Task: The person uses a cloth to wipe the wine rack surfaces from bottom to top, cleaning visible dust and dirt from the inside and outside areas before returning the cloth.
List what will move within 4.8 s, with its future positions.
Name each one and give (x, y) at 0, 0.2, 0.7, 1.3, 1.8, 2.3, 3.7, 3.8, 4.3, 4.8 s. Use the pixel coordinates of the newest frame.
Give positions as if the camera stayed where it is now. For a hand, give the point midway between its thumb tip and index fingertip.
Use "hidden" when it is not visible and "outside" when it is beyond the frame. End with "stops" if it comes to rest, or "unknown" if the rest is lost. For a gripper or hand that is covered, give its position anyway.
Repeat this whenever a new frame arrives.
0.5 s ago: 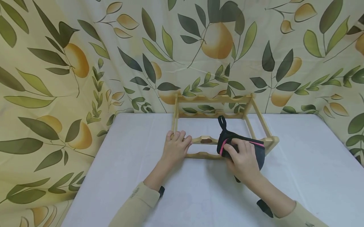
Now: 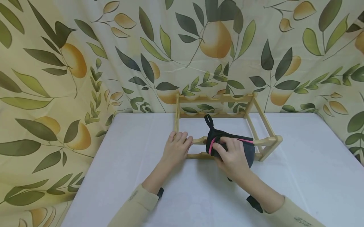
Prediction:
dark cloth with pink trim: (231, 146) (230, 147) (225, 146) (219, 143) (219, 143) (219, 144) (228, 154) (225, 152) (224, 151) (221, 150)
right hand: (221, 149) (221, 149) (218, 151) (207, 146) (207, 145) (209, 145) (214, 152) (212, 151) (211, 150) (208, 149)

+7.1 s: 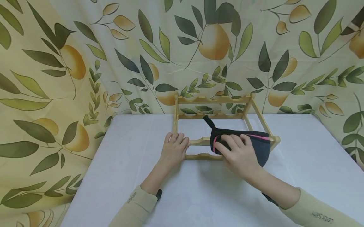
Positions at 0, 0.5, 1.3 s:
dark cloth with pink trim: (241, 144) (295, 125) hidden
right hand: (226, 145) (275, 116) unknown

